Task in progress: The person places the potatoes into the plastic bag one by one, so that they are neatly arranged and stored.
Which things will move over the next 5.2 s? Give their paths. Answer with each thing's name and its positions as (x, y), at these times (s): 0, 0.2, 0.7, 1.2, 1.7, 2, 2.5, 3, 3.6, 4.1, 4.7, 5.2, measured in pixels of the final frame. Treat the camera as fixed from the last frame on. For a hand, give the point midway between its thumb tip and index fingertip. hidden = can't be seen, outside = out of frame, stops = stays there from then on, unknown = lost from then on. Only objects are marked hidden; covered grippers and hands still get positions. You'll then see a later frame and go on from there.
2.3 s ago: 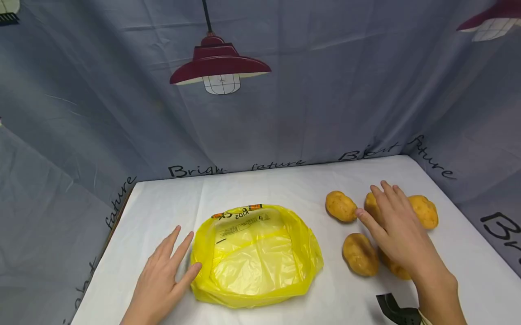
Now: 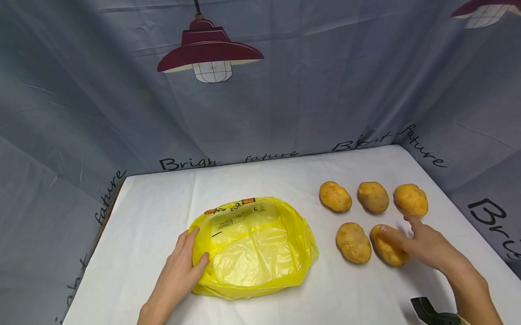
yellow potato: (389, 245) (389, 245) (390, 245) (393, 242) (396, 239) (406, 229) (417, 215) (406, 209) (373, 193) (333, 186) (302, 186) (272, 209)
right hand: (402, 220) (402, 224) (397, 234) unknown

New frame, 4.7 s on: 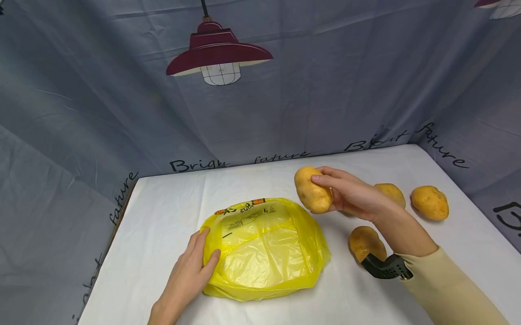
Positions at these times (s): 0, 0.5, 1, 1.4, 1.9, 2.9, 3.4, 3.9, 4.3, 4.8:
yellow potato: (313, 190) (282, 212) (276, 226) (279, 222) (278, 220) (279, 218) (279, 217) (282, 218) stops
right hand: (314, 179) (282, 203) (274, 220) (279, 221) (281, 224) (282, 223) (280, 218) (272, 213) (276, 208) (298, 196)

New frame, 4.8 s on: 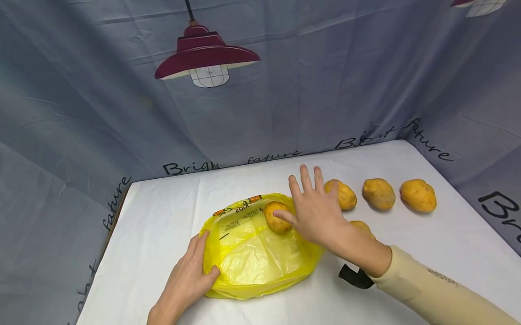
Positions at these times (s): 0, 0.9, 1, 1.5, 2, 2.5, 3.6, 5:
yellow potato: (360, 231) (360, 231) (360, 231) (359, 241) (355, 242) (358, 235) (344, 210) (278, 210)
right hand: (290, 194) (360, 210) (364, 215) (370, 226) (358, 232) (359, 221) (350, 198) (280, 204)

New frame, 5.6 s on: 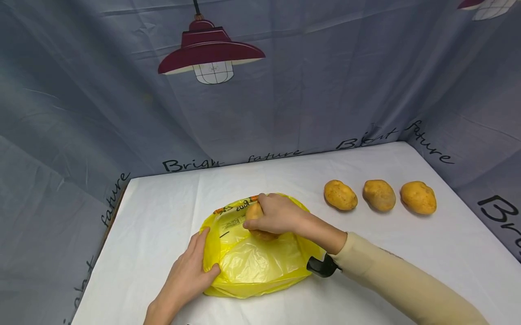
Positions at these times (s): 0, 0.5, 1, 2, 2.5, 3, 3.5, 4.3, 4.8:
yellow potato: (261, 220) (252, 223) (250, 225) (250, 226) stops
right hand: (258, 215) (248, 217) (247, 227) (245, 223) (244, 224) (247, 219) (272, 200) (348, 174) (407, 174)

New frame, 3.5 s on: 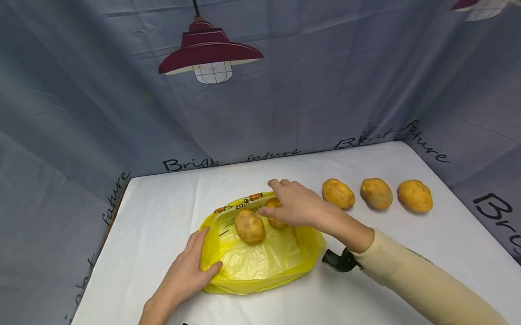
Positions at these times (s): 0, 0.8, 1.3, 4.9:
right hand: (270, 197) (346, 172) (403, 172) (416, 185)

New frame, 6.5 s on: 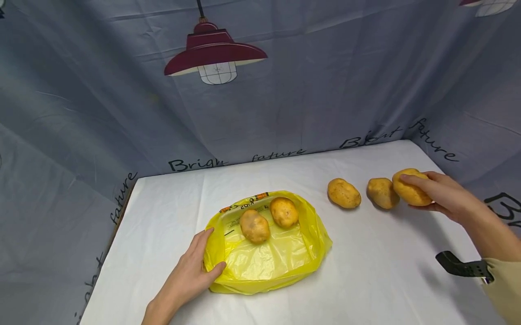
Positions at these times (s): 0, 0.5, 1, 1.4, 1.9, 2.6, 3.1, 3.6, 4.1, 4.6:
yellow potato: (413, 187) (400, 187) (385, 194) (376, 197) (369, 200) (356, 207) (349, 211) (339, 214) (332, 217) (321, 222)
right hand: (416, 178) (402, 177) (388, 184) (376, 185) (369, 187) (355, 197) (348, 200) (336, 204) (328, 208) (317, 215)

